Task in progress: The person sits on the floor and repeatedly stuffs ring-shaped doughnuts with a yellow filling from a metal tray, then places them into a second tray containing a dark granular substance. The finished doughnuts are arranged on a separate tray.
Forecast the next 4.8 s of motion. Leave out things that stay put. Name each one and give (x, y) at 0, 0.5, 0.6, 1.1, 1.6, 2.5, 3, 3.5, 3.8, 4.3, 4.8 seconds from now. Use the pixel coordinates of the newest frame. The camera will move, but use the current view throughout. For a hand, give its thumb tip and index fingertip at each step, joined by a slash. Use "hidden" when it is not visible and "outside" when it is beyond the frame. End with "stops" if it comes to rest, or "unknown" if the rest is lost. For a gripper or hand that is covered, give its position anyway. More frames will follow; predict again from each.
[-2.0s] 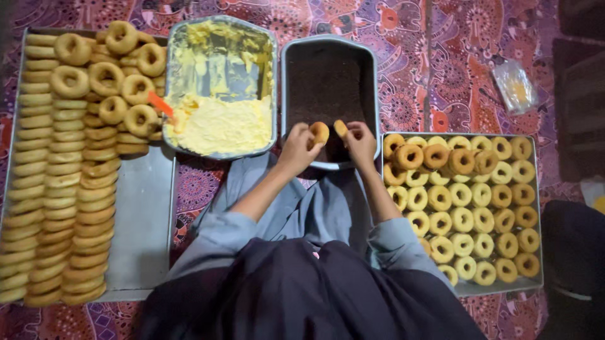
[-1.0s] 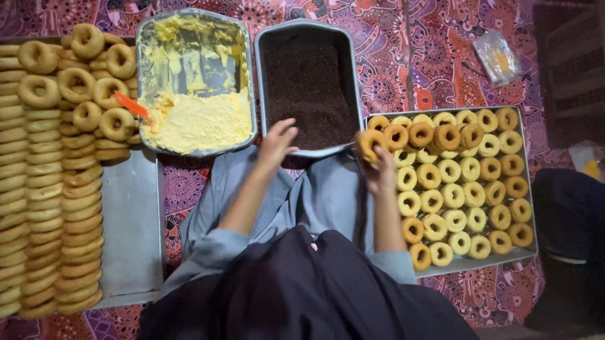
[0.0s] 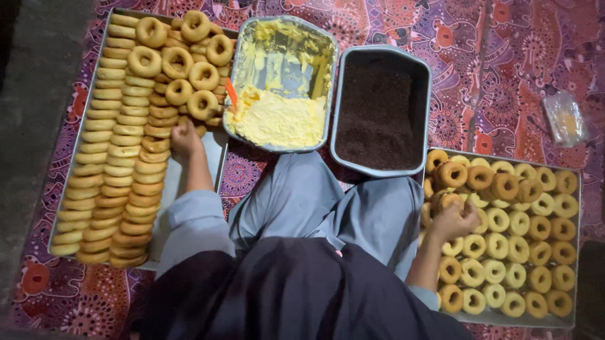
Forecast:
golden ring doughnut: hidden (250, 174) (254, 183) (253, 180) (242, 161) (250, 160) (266, 152) (359, 143) (373, 138) (389, 135) (561, 206)
golden ring doughnut: hidden (263, 167) (269, 173) (266, 158) (253, 144) (258, 140) (289, 149) (380, 150) (394, 149) (375, 146) (542, 210)
left hand: (188, 121)/(180, 123) (253, 172)/(241, 168) (255, 175)/(243, 169) (237, 162)/(255, 161) (227, 157)/(244, 148) (236, 155)/(251, 144) (249, 150)/(265, 140) (354, 146)/(349, 144) (369, 145)/(365, 140) (362, 135)/(375, 131) (301, 145)/(305, 143)
right hand: (458, 201)/(469, 201) (273, 195)/(260, 181) (277, 185)/(274, 169) (271, 173)/(269, 159) (260, 161)/(255, 149) (263, 155)/(260, 144) (291, 166)/(284, 152) (378, 153)/(381, 148) (410, 153)/(404, 145) (397, 140)/(413, 127) (563, 211)/(556, 203)

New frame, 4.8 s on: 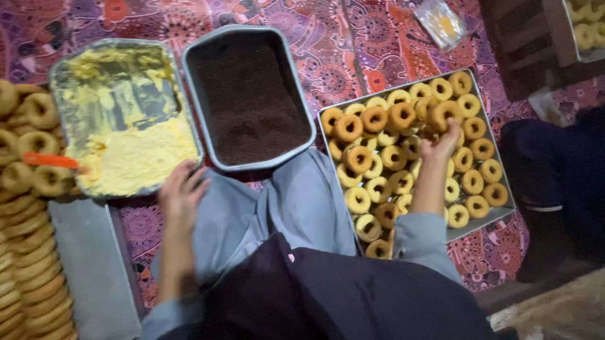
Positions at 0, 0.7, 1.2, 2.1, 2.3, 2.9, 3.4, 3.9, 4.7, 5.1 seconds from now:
golden ring doughnut: (446, 115) (450, 100) (432, 106) stops
pale ring doughnut: (52, 179) (52, 179) (52, 179) (170, 220) (154, 221) (158, 213) (138, 197) (177, 179) (145, 213) (139, 209)
pale ring doughnut: (17, 178) (17, 178) (17, 178) (168, 196) (195, 199) (206, 135) (234, 162) (244, 150) (140, 201) (138, 195)
left hand: (181, 172)/(188, 166) (100, 264)/(94, 259) (46, 195)/(44, 197) (171, 218)/(163, 209) (147, 220)/(143, 220) (138, 219)/(146, 207) (157, 194)/(137, 203) (187, 182)/(176, 175) (119, 216)/(131, 197) (113, 213)/(129, 193)
right hand: (453, 117)/(447, 111) (457, 93)/(456, 99) (403, 143)/(411, 138) (177, 204)/(172, 202) (182, 201)/(177, 196) (195, 151)/(184, 145) (234, 175)/(231, 158) (243, 165)/(243, 147) (129, 212)/(114, 209) (130, 209)/(118, 204)

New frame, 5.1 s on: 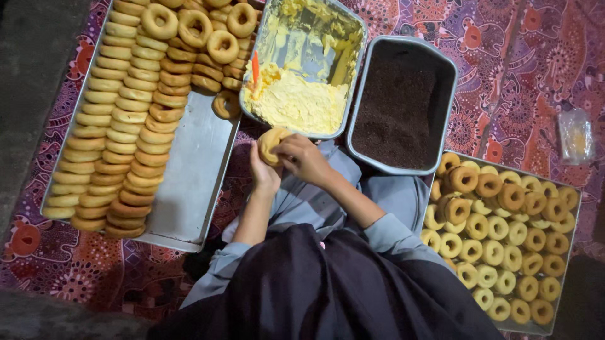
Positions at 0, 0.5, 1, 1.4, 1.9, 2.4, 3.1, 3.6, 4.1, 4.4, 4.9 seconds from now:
pale ring doughnut: (268, 154) (275, 145) (345, 149) (383, 139) (401, 136) (553, 236) (593, 226) (575, 221) stops
pale ring doughnut: (274, 142) (295, 144) (391, 151) (409, 156) (375, 140) (543, 236) hidden hidden hidden hidden hidden
left hand: (251, 145)/(269, 136) (257, 146)/(274, 136) (343, 146)/(349, 144) (385, 145)/(380, 142) (381, 133)/(393, 130) (375, 154)/(382, 154) (227, 176)/(238, 175) (213, 159)/(218, 156) (224, 101)/(213, 106) (228, 89)/(223, 92) (244, 167)/(228, 165)
right hand: (288, 154)/(285, 145) (305, 161)/(300, 151) (397, 153)/(399, 146) (434, 163)/(431, 150) (423, 148)/(440, 136) (557, 242)/(551, 235) (604, 222)/(597, 219) (593, 250)/(597, 249) (509, 250)/(522, 251) (485, 242)/(496, 242) (308, 182)/(311, 164)

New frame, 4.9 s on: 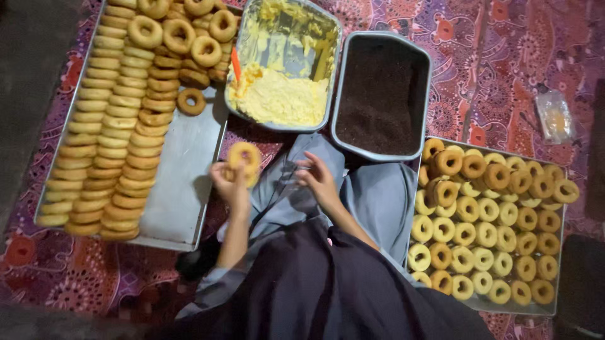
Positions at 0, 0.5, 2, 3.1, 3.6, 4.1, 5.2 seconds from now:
golden ring doughnut: (236, 171) (304, 185) (312, 177) (249, 146) (250, 140) (252, 144) (329, 135)
pale ring doughnut: (244, 159) (327, 187) (330, 182) (267, 98) (265, 110) (253, 129) (377, 130)
left hand: (241, 164)/(226, 163) (301, 181)/(298, 169) (257, 166)/(249, 153) (233, 147)/(243, 138) (230, 142)/(243, 129) (235, 140)/(252, 129) (321, 137)/(327, 129)
right hand: (304, 172)/(306, 156) (329, 183)/(316, 172) (329, 185)/(330, 162) (267, 110)/(261, 98) (267, 119)/(264, 113) (265, 138)/(260, 124) (372, 134)/(377, 131)

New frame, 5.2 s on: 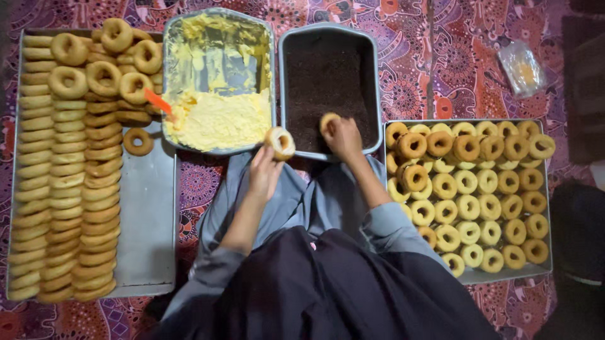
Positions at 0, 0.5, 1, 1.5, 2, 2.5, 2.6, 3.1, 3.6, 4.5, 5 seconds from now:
golden ring doughnut: (279, 143) (321, 119) (342, 118) (456, 174) (443, 178) (441, 175) (441, 176) (436, 172) stops
pale ring doughnut: (330, 125) (354, 129) (333, 121) (446, 177) hidden hidden hidden hidden hidden hidden hidden
browned ring doughnut: (138, 142) (138, 142) (138, 142) (138, 142) (138, 142) (138, 142) (138, 142) (138, 142) (160, 159) (209, 198) (200, 177)
browned ring doughnut: hidden hidden hidden hidden hidden hidden hidden hidden hidden (218, 184) (216, 116)
left hand: (269, 148)/(275, 137) (317, 118)/(317, 120) (323, 120)/(333, 116) (257, 148)/(258, 140) (190, 187)/(190, 180) (185, 188)/(185, 180) (182, 191)/(181, 183) (156, 181)/(152, 175) (136, 105)/(114, 110) (190, 198)/(192, 193) (171, 174)/(198, 165)
right hand: (325, 130)/(330, 126) (368, 132)/(364, 123) (356, 121)/(355, 111) (465, 175)/(462, 172) (446, 171)/(453, 180) (429, 185)/(456, 165) (429, 182)/(457, 163) (440, 178)/(458, 170) (404, 156)/(406, 151) (228, 196)/(220, 180) (216, 132)/(208, 122)

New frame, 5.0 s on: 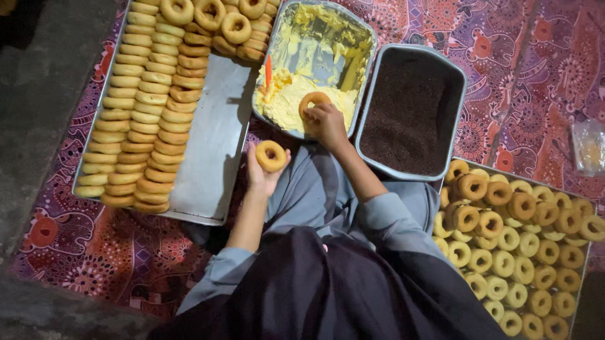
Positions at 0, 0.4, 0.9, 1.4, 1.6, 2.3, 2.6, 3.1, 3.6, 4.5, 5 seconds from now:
browned ring doughnut: (270, 156) (277, 149) (280, 147) (289, 151) (302, 148) (396, 142) (395, 141) (415, 141) (528, 223) (516, 236) (516, 236)
browned ring doughnut: (315, 106) (305, 113) (322, 112) (304, 140) (332, 131) (411, 153) (425, 156) (405, 149) (511, 223) hidden hidden
left hand: (249, 145)/(272, 145) (255, 138)/(276, 135) (259, 142)/(279, 136) (275, 143)/(291, 132) (285, 146)/(300, 134) (394, 149)/(390, 145) (394, 145)/(390, 145) (388, 136)/(400, 132) (371, 137)/(372, 126) (156, 195)/(121, 206) (170, 184)/(148, 191)
right hand: (308, 121)/(306, 109) (303, 133)/(300, 123) (312, 127)/(309, 118) (316, 156)/(310, 142) (325, 156)/(322, 140) (409, 156)/(411, 149) (444, 161)/(437, 149) (431, 149)/(450, 135) (530, 231)/(529, 232) (542, 240)/(552, 257) (409, 181)/(421, 176)

